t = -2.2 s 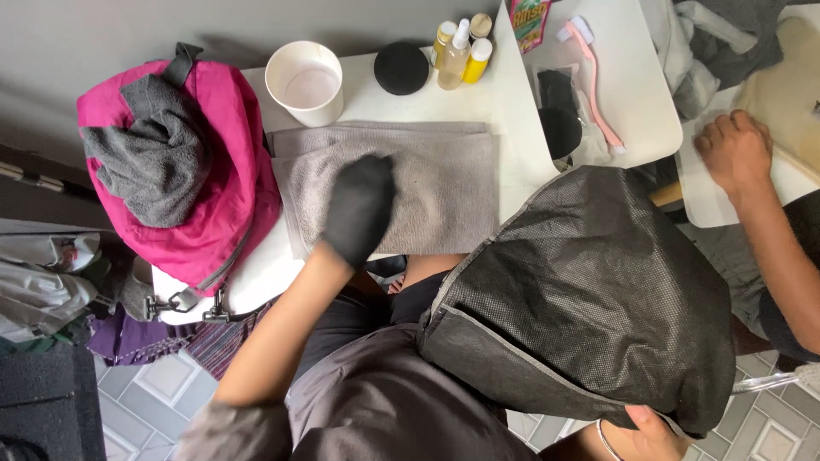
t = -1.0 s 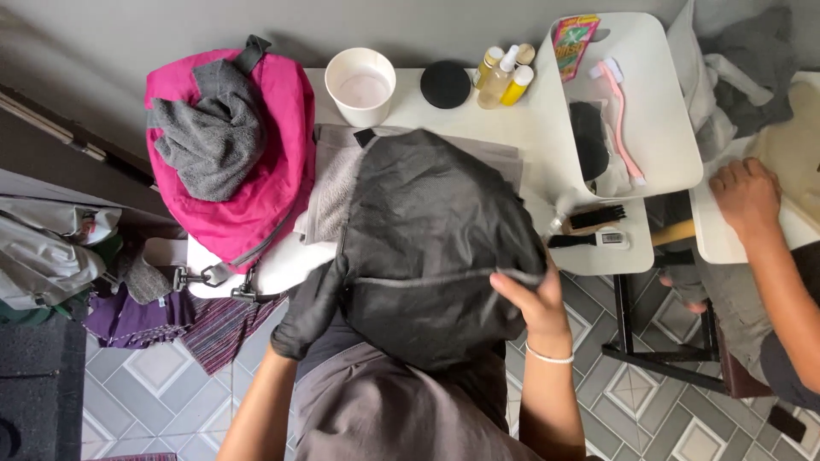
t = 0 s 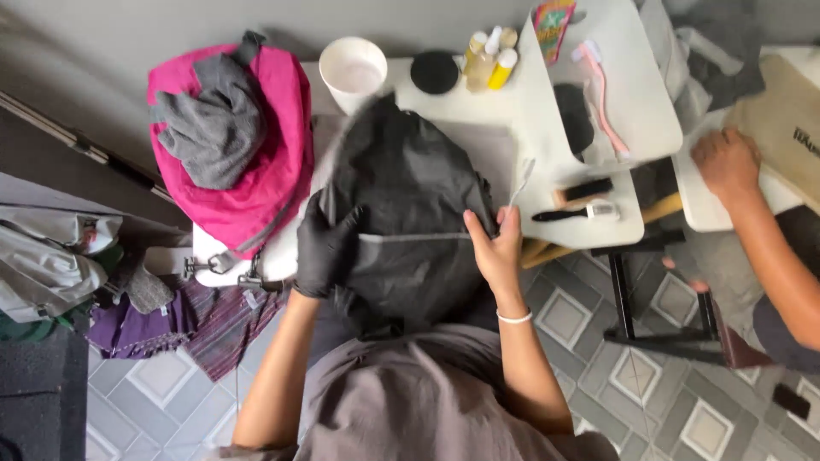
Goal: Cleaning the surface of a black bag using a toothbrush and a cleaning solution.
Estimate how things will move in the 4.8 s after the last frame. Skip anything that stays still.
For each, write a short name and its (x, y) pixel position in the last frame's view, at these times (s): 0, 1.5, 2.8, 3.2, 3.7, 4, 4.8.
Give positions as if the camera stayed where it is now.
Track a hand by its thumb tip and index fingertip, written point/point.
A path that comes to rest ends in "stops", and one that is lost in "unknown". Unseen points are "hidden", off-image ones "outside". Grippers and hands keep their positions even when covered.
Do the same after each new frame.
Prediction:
black bag with grey trim: (407, 215) (397, 196) (403, 200) (407, 200) (405, 204) (400, 205) (415, 203)
clear toothbrush with white bristles: (515, 196) (477, 158) (481, 145) (479, 141) (407, 26) (388, 32) (455, 65)
white paper cup: (354, 72) (354, 72) (354, 72) (354, 72) (354, 72) (356, 84) (395, 79)
left hand: (362, 206)/(335, 188) (358, 203)/(312, 158) (370, 188)/(342, 167) (352, 173)/(345, 174) (350, 174)/(348, 176) (349, 172)/(349, 175) (347, 170)/(340, 174)
right hand: (472, 214)/(499, 223) (451, 182)/(476, 189) (463, 160)/(477, 159) (466, 156)/(476, 163) (396, 70)/(411, 61) (389, 74)/(394, 61) (443, 108)/(457, 106)

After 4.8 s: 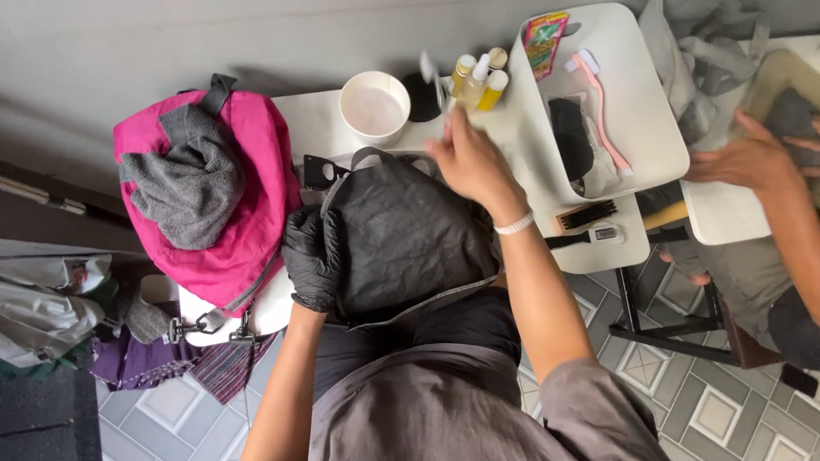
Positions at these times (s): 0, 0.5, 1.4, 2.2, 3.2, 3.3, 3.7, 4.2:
clear toothbrush with white bristles: (439, 92) (451, 150) (390, 114) (392, 121) (405, 128) (414, 159) (398, 235) (411, 230)
left hand: (331, 214)/(325, 214) (348, 186)/(339, 198) (336, 201)/(337, 208) (335, 201)/(339, 207) (359, 184)/(348, 202) (357, 182)/(346, 195) (347, 187)/(343, 195) (345, 192)/(338, 198)
right hand: (429, 140)/(444, 136) (435, 174)/(455, 175) (394, 110)/(405, 126) (399, 113)/(408, 128) (420, 131)/(412, 138) (433, 162)/(422, 169) (414, 230)/(405, 232) (423, 222)/(422, 230)

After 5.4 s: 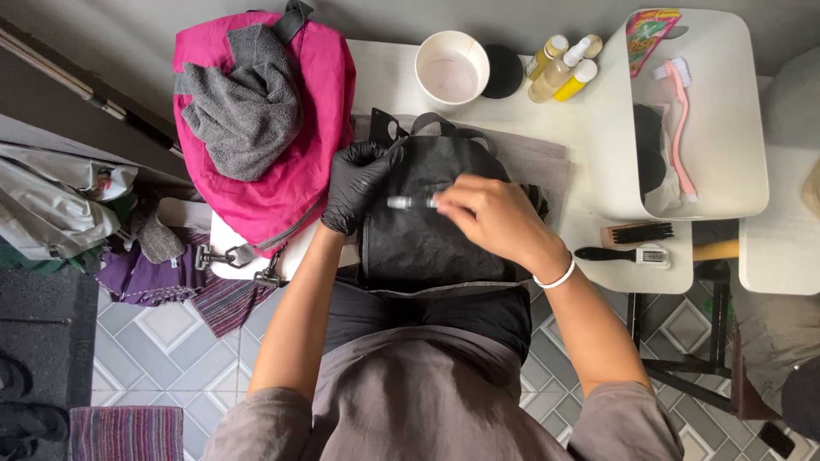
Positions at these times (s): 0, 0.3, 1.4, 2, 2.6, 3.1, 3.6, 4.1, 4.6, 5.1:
clear toothbrush with white bristles: (433, 202) (425, 209) (417, 189) (438, 209) (465, 76) (470, 80) (476, 72) (473, 81) (480, 75) (436, 167)
left hand: (399, 157)/(396, 159) (396, 146)/(387, 155) (390, 149)/(386, 153) (390, 144)/(385, 154) (390, 147)/(385, 149) (383, 157)/(381, 158) (381, 160)/(381, 153) (380, 157)/(380, 152) (384, 154)/(382, 153) (382, 150)/(382, 157)
right hand: (445, 202)/(442, 208) (433, 200)/(431, 207) (428, 198)/(420, 197) (451, 201)/(441, 201) (476, 72)/(477, 85) (483, 73)/(485, 92) (490, 72)/(485, 86) (485, 79)/(481, 87) (493, 74)/(486, 82) (458, 164)/(448, 163)

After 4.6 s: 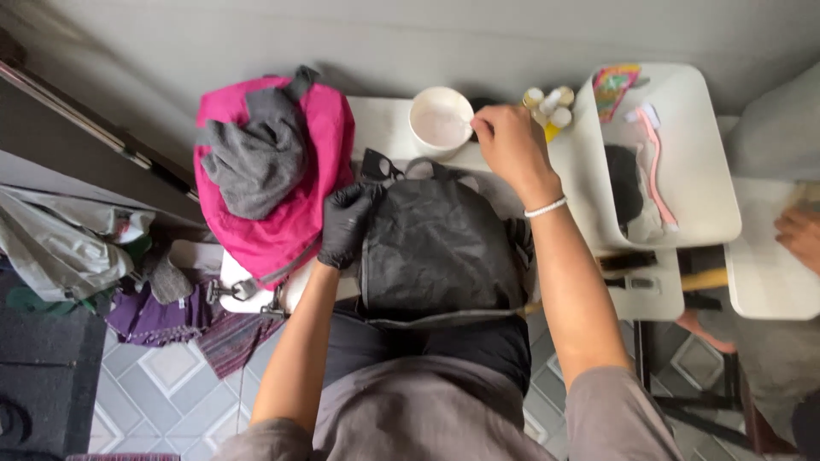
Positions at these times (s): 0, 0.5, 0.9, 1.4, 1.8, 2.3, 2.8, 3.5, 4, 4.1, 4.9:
clear toothbrush with white bristles: (466, 123) (428, 202) (419, 214) (432, 224) (448, 210) (455, 212) (464, 226) (478, 224) (436, 246) (420, 266) (399, 258)
left hand: (382, 192)/(381, 192) (381, 189)/(380, 195) (378, 192)/(381, 197) (377, 193)/(380, 197) (377, 194)/(380, 198) (378, 194)/(380, 197) (376, 194)/(379, 197) (380, 189)/(382, 191) (381, 217)/(373, 213) (380, 226)/(373, 223) (371, 218)/(370, 224)
right hand: (477, 122)/(472, 128) (447, 200)/(439, 199) (429, 219)/(427, 221) (445, 221)/(438, 226) (454, 225)/(446, 232) (460, 230)/(455, 234) (468, 240)/(463, 243) (482, 238)/(477, 233) (442, 259)/(441, 265) (435, 263)/(435, 270) (408, 257)/(410, 264)

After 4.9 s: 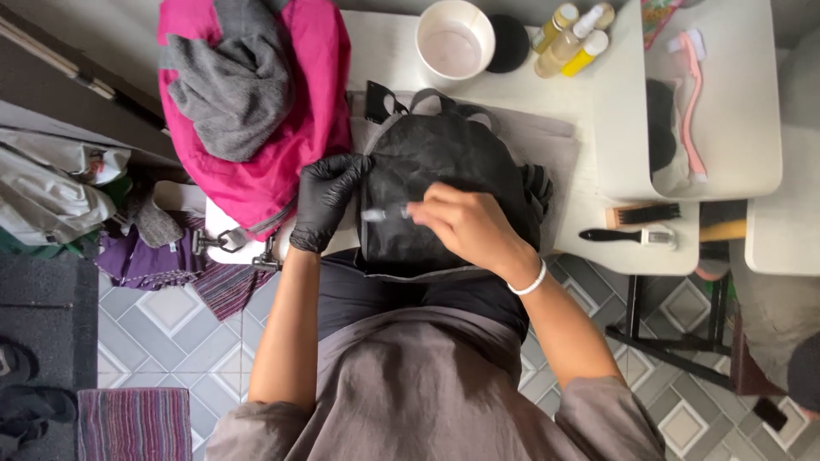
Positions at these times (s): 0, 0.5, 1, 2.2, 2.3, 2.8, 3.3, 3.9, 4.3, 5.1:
clear toothbrush with white bristles: (405, 213) (466, 131) (473, 62) (438, 201) (439, 199) (423, 218) (421, 204) (409, 222) (427, 218) (495, 129)
left hand: (373, 165)/(371, 172) (376, 163)/(372, 160) (381, 156)/(387, 144) (381, 151)/(383, 154) (379, 152)/(382, 155) (376, 154)/(382, 158) (375, 154)/(383, 156) (375, 157)/(383, 161) (376, 152)/(384, 152) (376, 149)/(381, 150)
right hand: (416, 212)/(417, 219) (476, 143)/(468, 145) (489, 56)/(487, 75) (456, 204)/(445, 199) (450, 213)/(443, 211) (435, 222)/(432, 227) (431, 212)/(429, 219) (419, 218)/(410, 223) (441, 215)/(433, 223) (506, 140)/(499, 130)

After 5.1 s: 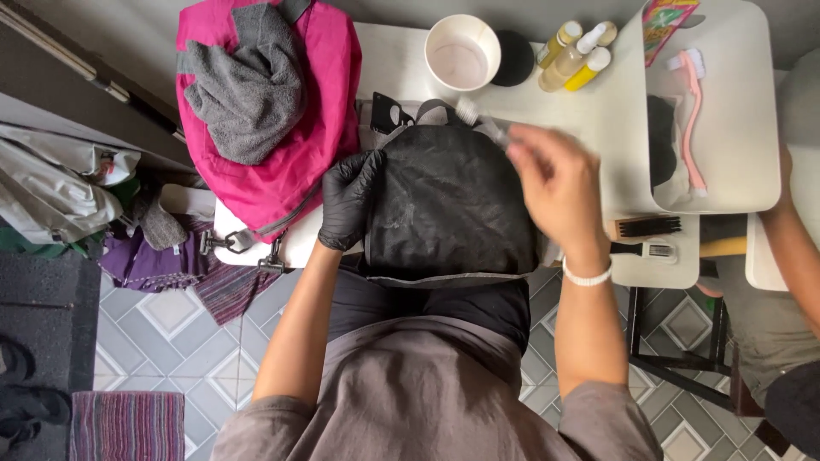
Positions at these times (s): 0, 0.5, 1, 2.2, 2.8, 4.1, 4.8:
clear toothbrush with white bristles: (498, 134) (483, 65) (500, 66) (454, 223) (457, 223) (415, 237) (496, 67)
right hand: (510, 146)/(503, 136) (496, 62)/(498, 76) (517, 63)/(517, 82) (467, 219)/(464, 223) (472, 226)/(465, 231) (428, 239)/(419, 242) (505, 74)/(503, 74)

